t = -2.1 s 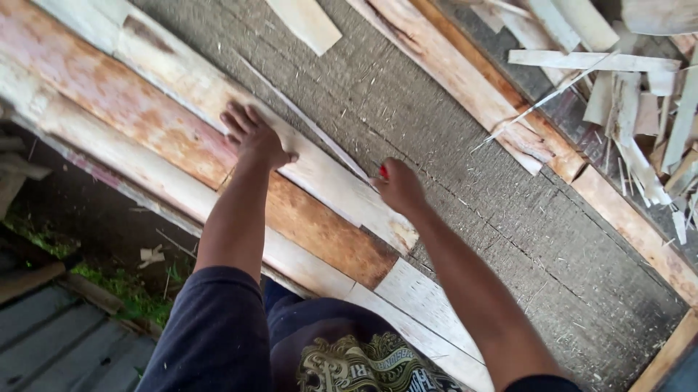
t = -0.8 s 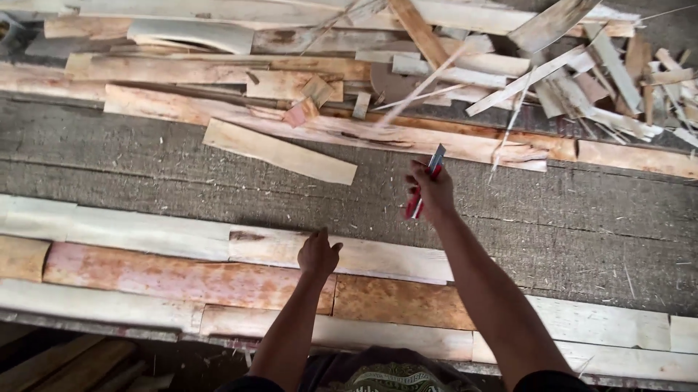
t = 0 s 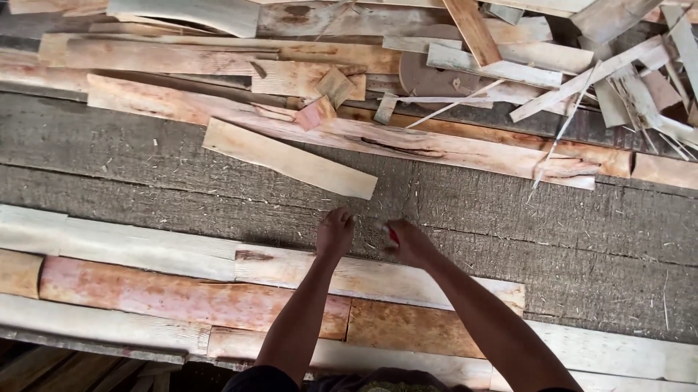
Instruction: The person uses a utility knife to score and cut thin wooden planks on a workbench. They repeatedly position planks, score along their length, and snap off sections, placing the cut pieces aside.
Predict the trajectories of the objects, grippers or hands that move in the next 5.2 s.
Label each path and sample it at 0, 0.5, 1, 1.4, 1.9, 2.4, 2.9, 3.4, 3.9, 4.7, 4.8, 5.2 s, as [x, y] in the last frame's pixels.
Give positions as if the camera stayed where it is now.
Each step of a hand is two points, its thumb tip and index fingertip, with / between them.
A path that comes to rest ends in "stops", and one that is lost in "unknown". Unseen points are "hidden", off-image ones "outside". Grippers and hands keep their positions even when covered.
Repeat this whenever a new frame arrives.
red utility knife: [393, 234] [404, 289] [410, 280] [421, 265] [478, 304] [473, 306] [471, 305] [472, 306] [475, 311] [457, 316] stops
long pale plank with dark knot: [378, 280] [380, 283] [384, 274] [388, 227] stops
left hand: [351, 216]/[347, 209] [355, 304]/[356, 261] [336, 286]/[352, 255] [344, 280]/[343, 250] [360, 299]/[352, 260] [360, 296]/[350, 258] [357, 294]/[348, 256] [356, 293]/[347, 256] [359, 302]/[348, 257] [370, 334]/[359, 291] stops
right hand: [383, 252]/[385, 229] [403, 314]/[401, 273] [411, 293]/[407, 266] [419, 272]/[417, 250] [465, 306]/[478, 293] [458, 309]/[474, 297] [457, 307]/[472, 297] [456, 306]/[470, 296] [464, 308]/[473, 297] [440, 324]/[456, 306] stops

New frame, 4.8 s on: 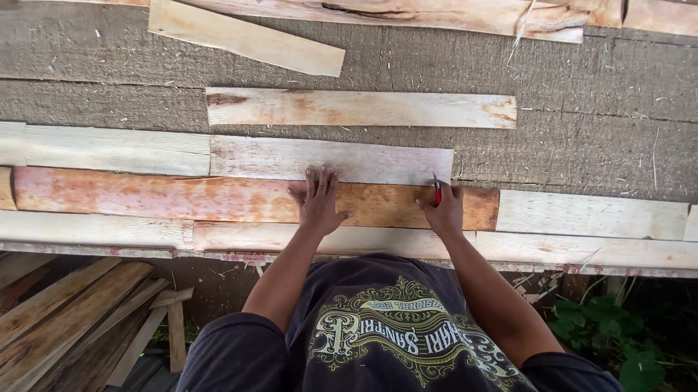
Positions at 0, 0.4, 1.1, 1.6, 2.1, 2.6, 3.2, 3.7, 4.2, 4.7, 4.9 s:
red utility knife: [437, 194] [437, 192] [447, 189] [423, 199] [316, 166] [229, 148] [234, 151] [223, 148] [224, 151] [259, 53] [257, 47]
left hand: [352, 211]/[336, 172] [353, 212]/[336, 172] [354, 205]/[346, 194] [323, 233]/[321, 241] [220, 185]/[217, 182] [144, 186]/[123, 148] [163, 177]/[145, 142] [159, 169]/[144, 140] [150, 165]/[128, 131] [161, 51]/[128, 19] [174, 43]/[137, 11]
right hand: [418, 203]/[436, 184] [419, 204]/[435, 184] [428, 190]/[443, 181] [406, 197]/[415, 189] [298, 162]/[313, 151] [217, 158]/[229, 153] [224, 162]/[233, 140] [209, 166]/[223, 137] [206, 164]/[225, 138] [247, 69]/[262, 30] [256, 63]/[256, 19]

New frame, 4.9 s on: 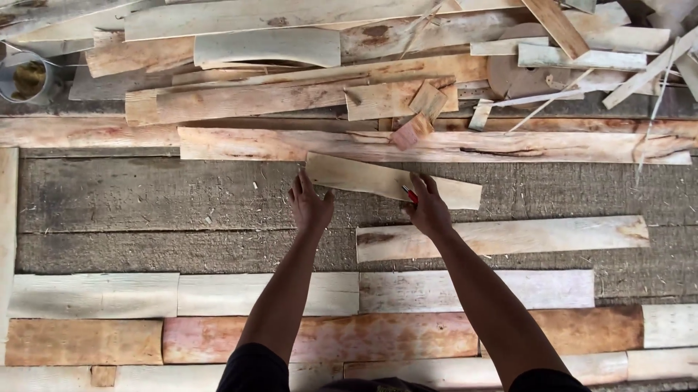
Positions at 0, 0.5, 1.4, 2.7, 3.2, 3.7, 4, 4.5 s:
red utility knife: [411, 195] [414, 188] [524, 57] [375, 320] [347, 330] [352, 339] [351, 338] [347, 342]
short tan plank: [393, 181] [393, 183] [427, 89] hidden hidden hidden hidden hidden
narrow grey-white wood strip: hidden hidden hidden [293, 328] [273, 337] [265, 337] [267, 334] [263, 341]
left hand: [333, 195]/[300, 170] [311, 189]/[301, 173] [372, 117]/[369, 105] [241, 341]/[237, 334] [234, 342]/[218, 343] [223, 337]/[194, 329] [223, 334]/[201, 328] [195, 335]/[191, 329]
right hand: [407, 207]/[412, 172] [411, 203]/[416, 170] [505, 64]/[537, 41] [364, 329]/[363, 316] [336, 340]/[338, 326] [336, 341]/[346, 330] [334, 341]/[346, 330] [330, 343]/[338, 335]

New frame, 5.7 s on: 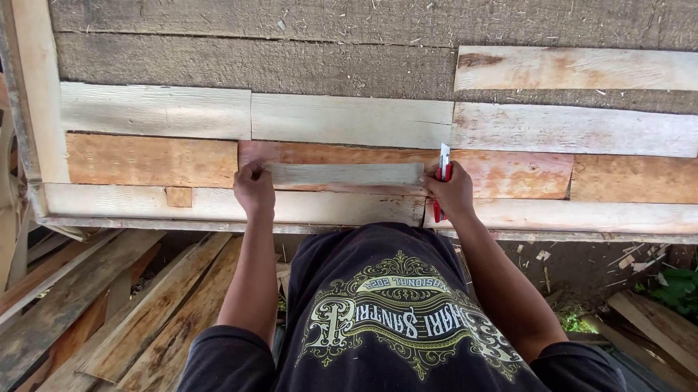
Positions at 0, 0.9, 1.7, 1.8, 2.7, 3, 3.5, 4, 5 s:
red utility knife: [442, 180] [448, 171] [446, 171] [436, 166] [461, 76] [472, 96] [471, 109] [469, 109] [436, 185]
left hand: [267, 175]/[262, 162] [363, 190]/[340, 155] [369, 184]/[329, 148] [370, 183]/[327, 148] [372, 185]/[339, 139] [372, 184]/[339, 138] [372, 183]/[340, 138] [371, 183]/[338, 139] [366, 199]/[339, 162]
right hand: [420, 183]/[429, 174] [442, 173]/[447, 161] [440, 173]/[438, 162] [434, 169]/[436, 165] [456, 86]/[454, 75] [463, 113]/[468, 97] [454, 140]/[460, 97] [453, 139]/[459, 98] [433, 211]/[428, 178]

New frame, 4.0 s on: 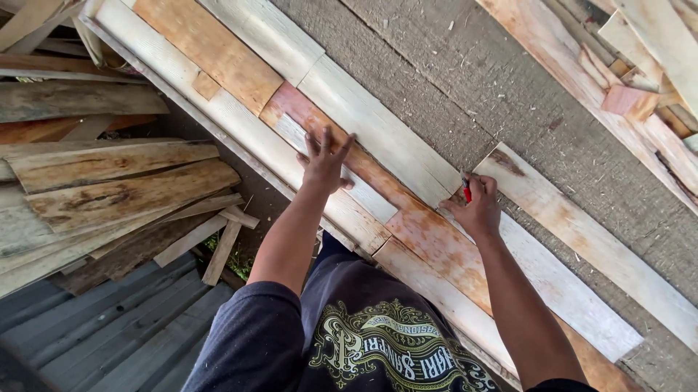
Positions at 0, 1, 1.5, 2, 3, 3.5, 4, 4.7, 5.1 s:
red utility knife: [467, 191] [399, 226] [399, 229] [430, 264] [528, 339] [594, 375] [592, 372] [567, 347] [562, 347]
narrow grey-white wood strip: [336, 169] [332, 167] [349, 189] [392, 187] [495, 261] [553, 313] [569, 306] [542, 271] [547, 260]
left hand: [352, 188]/[353, 135] [339, 196]/[340, 152] [331, 174]/[330, 173] [390, 199]/[400, 192] [462, 194]/[454, 194] [515, 263]/[505, 254] [521, 257]/[510, 251] [543, 254]/[523, 233] [546, 248]/[530, 232]
right hand: [439, 204]/[466, 177] [382, 245]/[397, 216] [376, 238]/[397, 211] [440, 243]/[445, 247] [548, 329]/[552, 328] [611, 359]/[612, 365] [629, 357]/[618, 362] [591, 333]/[592, 341] [596, 329]/[587, 335]

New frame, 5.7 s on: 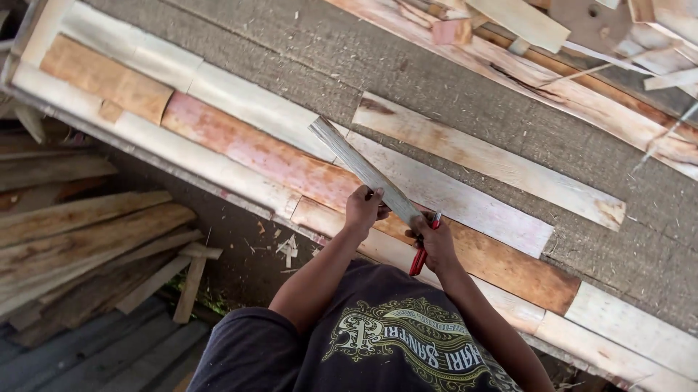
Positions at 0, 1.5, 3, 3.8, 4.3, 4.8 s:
red utility knife: [424, 245] [355, 206] [270, 159] [222, 130] stops
narrow grey-white wood strip: [366, 172] [278, 184] [240, 152] [255, 164] [211, 140] [205, 137]
left hand: [378, 190]/[377, 196] [285, 184]/[280, 186] [236, 151]/[202, 126] [231, 153]/[201, 124] [223, 152]/[199, 124] [213, 149]/[194, 122]
right hand: [415, 215]/[419, 216] [339, 210]/[345, 205] [263, 165]/[271, 156] [222, 136]/[231, 138] stops

